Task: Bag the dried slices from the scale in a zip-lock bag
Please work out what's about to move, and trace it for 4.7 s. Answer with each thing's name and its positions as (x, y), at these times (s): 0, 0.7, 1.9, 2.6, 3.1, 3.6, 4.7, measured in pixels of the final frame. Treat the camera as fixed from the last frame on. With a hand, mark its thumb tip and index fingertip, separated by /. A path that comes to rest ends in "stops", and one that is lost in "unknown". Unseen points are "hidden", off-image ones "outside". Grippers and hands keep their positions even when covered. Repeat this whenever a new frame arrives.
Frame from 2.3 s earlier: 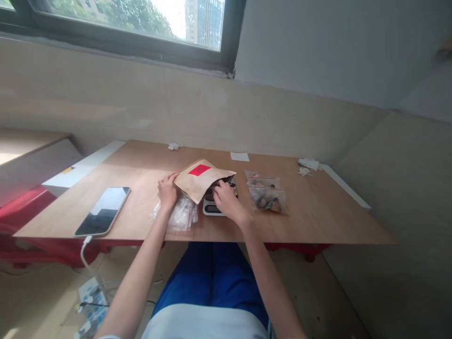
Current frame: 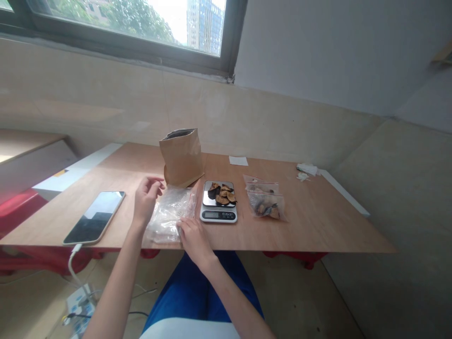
clear zip-lock bag with red strip: (172, 213) (189, 191) (194, 199) (192, 192) stops
bunch of dried slices: (222, 195) (222, 195) (222, 195) (222, 195) (219, 189) (218, 190) (219, 178)
left hand: (160, 183)/(162, 181) (189, 201)/(193, 189) (176, 195)/(184, 190) stops
right hand: (181, 228)/(174, 226) (192, 198)/(195, 192) (213, 189)/(218, 189) (232, 204)/(228, 196) (224, 183)/(221, 177) (216, 194)/(216, 182) (211, 175)/(215, 174)

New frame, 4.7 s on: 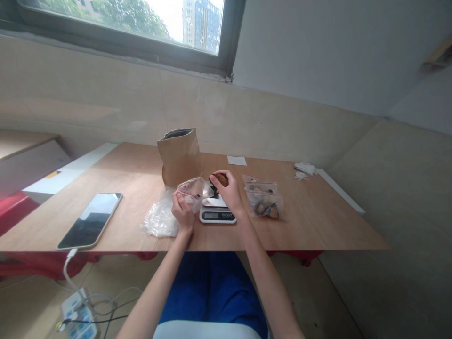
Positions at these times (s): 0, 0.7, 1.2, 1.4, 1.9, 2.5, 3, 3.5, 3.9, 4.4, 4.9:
bunch of dried slices: (220, 180) (190, 192) (187, 193) (187, 193) (188, 192) (188, 192) (191, 194) (190, 192) (189, 190) (191, 191) (196, 189)
dark dried slice: hidden hidden hidden hidden (227, 189) (227, 189) (227, 189) (225, 188) (210, 176) hidden hidden
left hand: (177, 194)/(184, 189) (171, 195)/(180, 192) (168, 196)/(176, 192) (166, 197)/(176, 193) (169, 197)/(175, 186) stops
right hand: (211, 176)/(214, 175) (214, 177)/(211, 173) (206, 190)/(209, 179) (206, 193)/(207, 186) (209, 189)/(210, 186) (187, 175)/(189, 182) (192, 178)/(193, 187) (226, 189)/(222, 186) (208, 177)/(206, 171) (205, 185)/(202, 178) (212, 182)/(207, 181)

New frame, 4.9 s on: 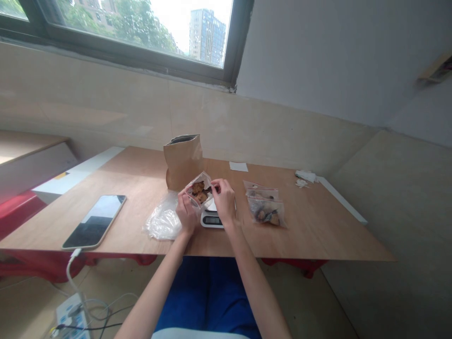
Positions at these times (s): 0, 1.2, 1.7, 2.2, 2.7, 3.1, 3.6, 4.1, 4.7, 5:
clear zip-lock bag with red strip: (198, 193) (209, 188) (216, 214) (219, 217) (220, 222) (221, 230) stops
bunch of dried slices: (199, 193) (210, 191) (215, 218) (218, 221) (220, 227) (221, 234) (222, 233) stops
left hand: (185, 195)/(190, 188) (198, 193)/(195, 180) (201, 196)/(203, 200) (206, 204)/(211, 206) (202, 205)/(205, 215) (208, 212)/(210, 217) (207, 213)/(208, 216) (207, 213)/(207, 217) (206, 214)/(205, 218) (208, 213)/(208, 215)
right hand: (214, 186)/(210, 186) (220, 194)/(223, 180) (230, 202)/(233, 190) (235, 207)/(234, 199) (238, 212)/(231, 213) (242, 218)/(236, 221) (248, 217)/(240, 220) stops

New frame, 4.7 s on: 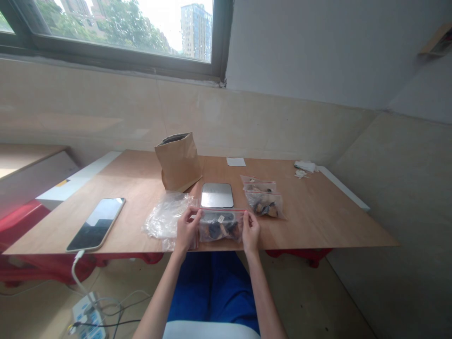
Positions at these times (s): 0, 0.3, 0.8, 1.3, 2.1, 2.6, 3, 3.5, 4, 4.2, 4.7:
left hand: (202, 210)/(202, 215) (204, 210)/(205, 212) (205, 211)/(205, 212) (206, 212)/(206, 210) (207, 214)/(207, 215) (210, 215)/(211, 216) (209, 216)/(210, 215) (209, 211)/(210, 213) (212, 212)/(214, 215) stops
right hand: (246, 211)/(240, 216) (245, 211)/(241, 214) (240, 213)/(239, 213) (241, 213)/(240, 213) (237, 215)/(235, 213) (238, 215)/(235, 216) (234, 215)/(232, 215) (236, 212)/(234, 214) (229, 215)/(227, 217) (229, 213)/(228, 217) (225, 211)/(223, 213)

